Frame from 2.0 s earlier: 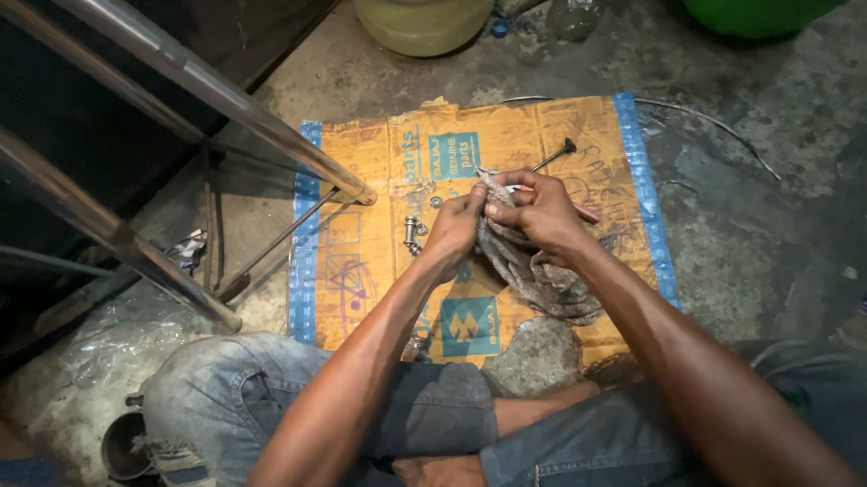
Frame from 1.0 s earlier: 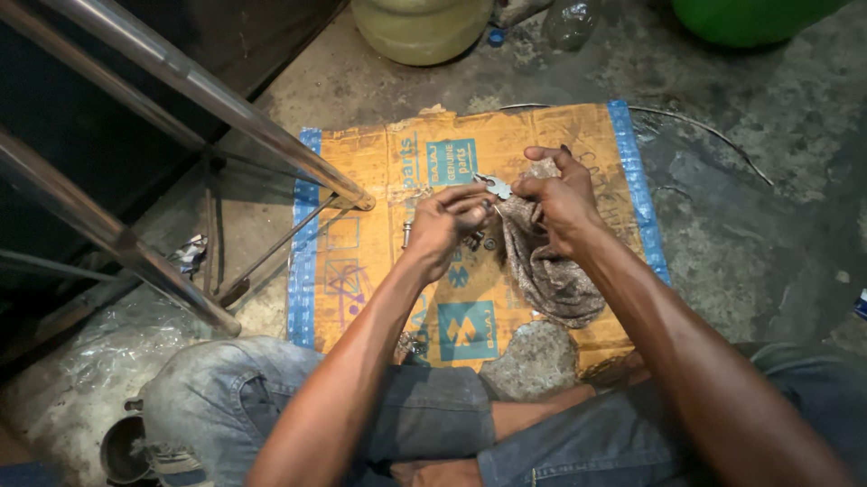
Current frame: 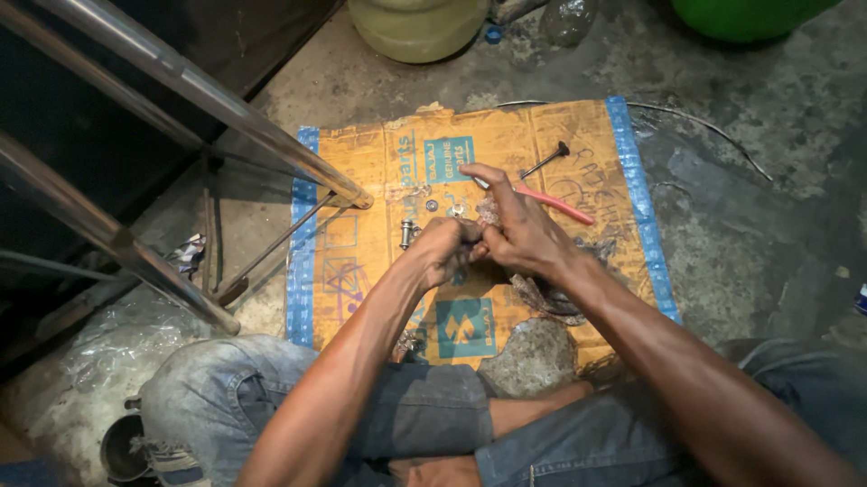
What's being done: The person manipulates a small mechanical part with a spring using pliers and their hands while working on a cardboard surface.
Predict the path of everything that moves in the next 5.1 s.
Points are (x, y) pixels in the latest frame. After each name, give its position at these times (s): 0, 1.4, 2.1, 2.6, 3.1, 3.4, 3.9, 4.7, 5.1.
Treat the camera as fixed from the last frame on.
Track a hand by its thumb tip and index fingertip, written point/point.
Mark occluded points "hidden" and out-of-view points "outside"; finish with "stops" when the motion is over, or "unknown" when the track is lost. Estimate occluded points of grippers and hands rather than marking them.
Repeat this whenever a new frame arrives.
small metal piston: (405, 233) hidden hidden (448, 212) (470, 219) (469, 223) (474, 219) stops
left hand: (481, 228)/(488, 230) (478, 224)/(468, 186) (401, 209)/(398, 217) (437, 202)/(453, 206) (468, 206)/(478, 212) (469, 208)/(476, 213) (476, 200)/(484, 208) (465, 194)/(469, 201) (464, 184)/(466, 186)
right hand: (496, 227)/(474, 169) (488, 210)/(484, 198) (497, 210)/(496, 199) (487, 199)/(483, 187) (483, 206)/(481, 197) (477, 214)/(474, 205) (483, 209)/(473, 196) (473, 207)/(469, 186) (479, 203)/(473, 189)

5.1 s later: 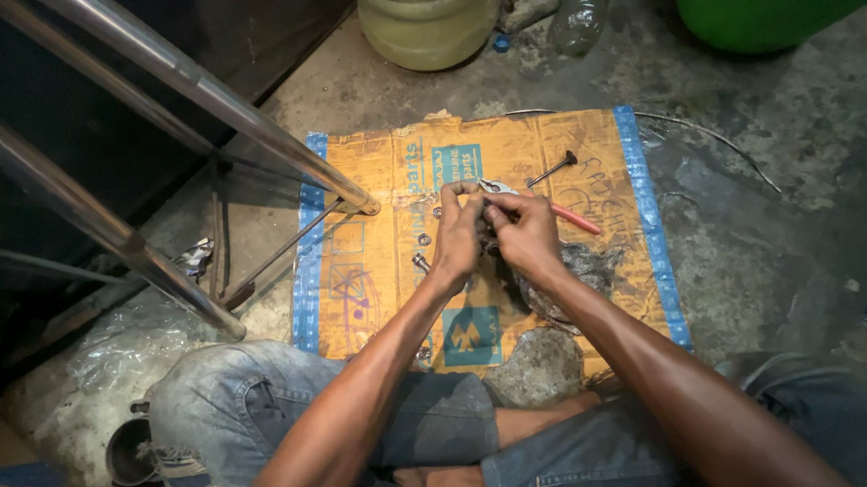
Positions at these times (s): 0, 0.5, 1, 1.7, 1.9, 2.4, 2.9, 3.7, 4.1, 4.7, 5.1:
small metal piston: (484, 221) (475, 221) (472, 217) hidden hidden hidden hidden (504, 205) (493, 208) (478, 211) (445, 206)
left hand: (470, 191)/(472, 193) (470, 195)/(476, 212) (464, 193)/(471, 208) (482, 197)/(482, 209) (480, 196)/(480, 209) (483, 196)/(489, 215) (489, 198)/(494, 217) (501, 215)/(521, 198) (510, 243)/(526, 205) (476, 214)/(490, 184) (437, 192)/(455, 185)
right hand: (486, 210)/(479, 196) (491, 212)/(484, 200) (495, 200)/(495, 184) (490, 213)/(487, 193) (489, 216)/(485, 199) (494, 221)/(485, 196) (499, 229)/(490, 205) (511, 228)/(479, 187) (517, 231)/(477, 197) (503, 207)/(488, 175) (497, 231)/(492, 208)

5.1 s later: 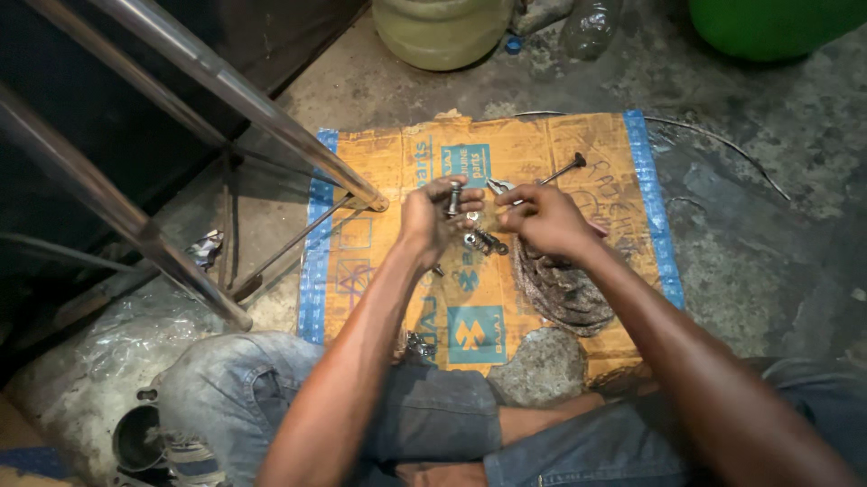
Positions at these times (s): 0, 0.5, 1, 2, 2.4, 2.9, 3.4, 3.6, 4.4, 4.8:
dirty grey rag: (564, 289) (573, 290) (567, 291) (564, 290) (566, 287) (552, 268) stops
small metal piston: (454, 200) (406, 197) (414, 192) hidden hidden hidden hidden hidden hidden hidden
left hand: (446, 186)/(464, 179) (396, 183)/(395, 183) (395, 188)/(411, 178) (459, 240)/(454, 233) (453, 231)/(453, 231) (492, 240)/(493, 235) (501, 242)/(502, 236) (485, 229)/(491, 228) (485, 241)/(491, 234) (498, 238)/(498, 230)
right hand: (505, 226)/(500, 204) (541, 227)/(545, 220) (523, 233)/(516, 225) (519, 252)/(517, 235) (549, 259)/(530, 251) (524, 235)/(514, 208) (529, 238)/(507, 208) (537, 218)/(512, 204) (502, 223)/(506, 216) (500, 204)/(507, 199)

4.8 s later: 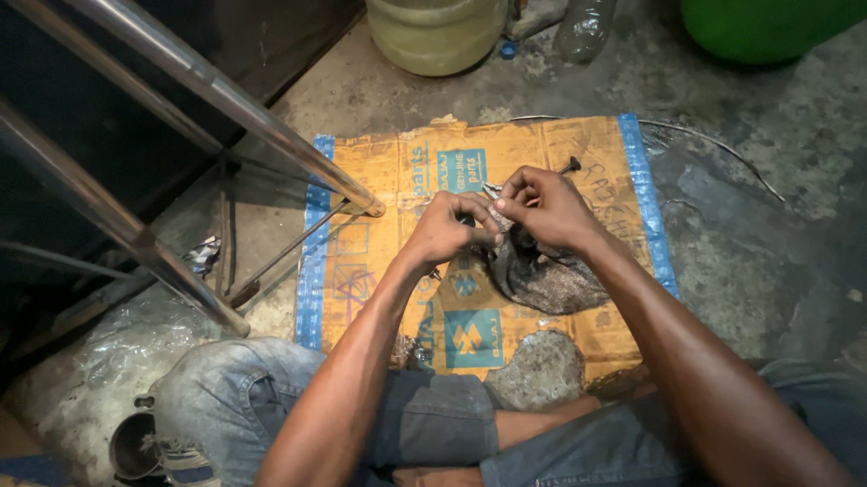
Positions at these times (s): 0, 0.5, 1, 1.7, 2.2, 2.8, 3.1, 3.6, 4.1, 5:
dirty grey rag: (545, 275) (542, 272) (535, 274) (534, 274) (532, 274) (534, 274) (563, 285) (555, 288) stops
small metal piston: hidden hidden hidden (458, 235) (452, 231) (446, 228) (443, 226) (466, 220) (473, 213) (474, 214)
small silver washer: hidden hidden hidden hidden hidden hidden (467, 200) (489, 205) (483, 210) (478, 210)
left hand: (495, 241)/(495, 233) (481, 220)/(476, 200) (484, 213)/(486, 210) (485, 211)/(488, 209) (484, 214)/(478, 214) (484, 215)/(482, 211) (465, 200)/(466, 201) (463, 200)/(479, 192) (463, 204)/(479, 192) (465, 205)/(479, 201)
right hand: (497, 207)/(504, 202) (499, 216)/(493, 209) (495, 196)/(500, 216) (494, 196)/(504, 224) (494, 215)/(486, 210) (507, 218)/(497, 213) (546, 244)/(562, 235) (496, 208)/(495, 201) (492, 210)/(491, 202) (488, 213)/(487, 205)

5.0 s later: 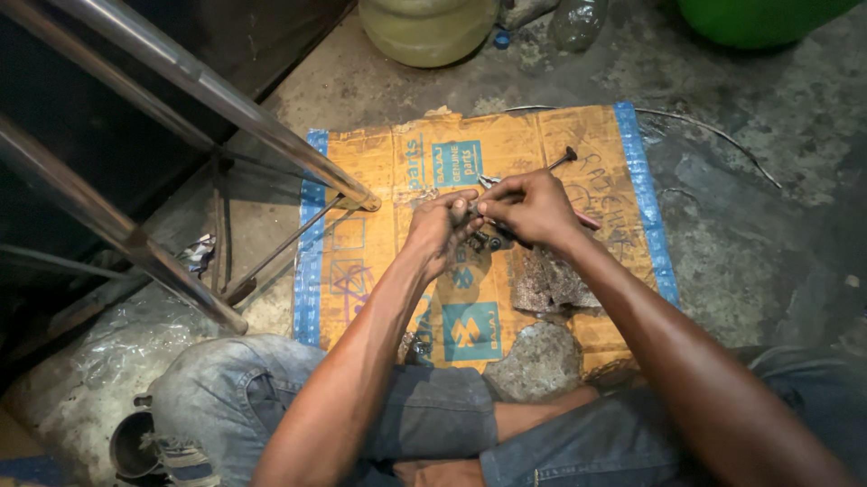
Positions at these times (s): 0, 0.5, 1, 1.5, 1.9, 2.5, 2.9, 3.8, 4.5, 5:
dirty grey rag: (551, 279) (551, 279) (551, 279) (551, 279) (551, 279) (551, 279) (551, 279) (551, 279) (517, 259) (515, 263)
small metal piston: (470, 208) (468, 209) (438, 195) (431, 195) (411, 211) hidden hidden hidden hidden hidden
small silver washer: (474, 204) (469, 205) (441, 188) (432, 188) hidden hidden hidden hidden hidden hidden
small dark ring seal: (493, 242) (493, 242) (493, 242) (493, 242) (493, 242) (493, 242) (494, 242) (517, 193) hidden hidden
left hand: (460, 199)/(475, 195) (458, 201)/(470, 195) (430, 181)/(437, 178) (420, 181)/(425, 182) (403, 191)/(406, 185) (437, 207)/(429, 206) (427, 207)/(426, 213) (528, 269)/(516, 267) (471, 200)/(475, 215) (484, 217)/(489, 216)
right hand: (483, 207)/(482, 199) (479, 215)/(474, 198) (497, 229)/(492, 210) (502, 250)/(494, 231) (506, 252)/(500, 234) (509, 247)/(498, 230) (503, 253)/(495, 236) (526, 191)/(526, 193) (525, 190)/(516, 197) (503, 216)/(497, 205)

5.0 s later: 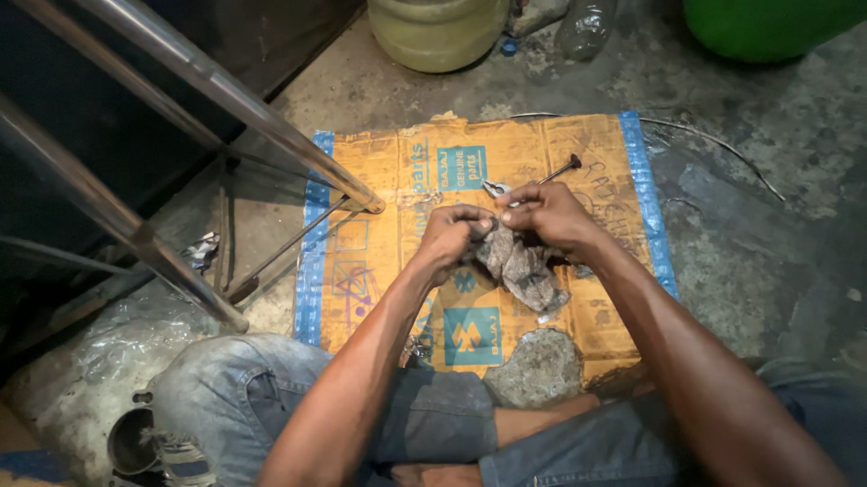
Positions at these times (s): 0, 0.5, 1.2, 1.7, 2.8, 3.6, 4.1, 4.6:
left hand: (489, 221)/(494, 220) (475, 222)/(474, 215) (486, 227)/(481, 224) (486, 220)/(480, 225) (480, 215)/(487, 226) (496, 227)/(493, 222) (489, 226)/(493, 221) (501, 233)/(487, 229)
right hand: (508, 221)/(502, 210) (489, 222)/(488, 218) (499, 217)/(496, 223) (498, 224)/(491, 216) (497, 229)/(494, 214) (504, 223)/(498, 217) (496, 218)/(492, 220) (498, 226)/(490, 225)

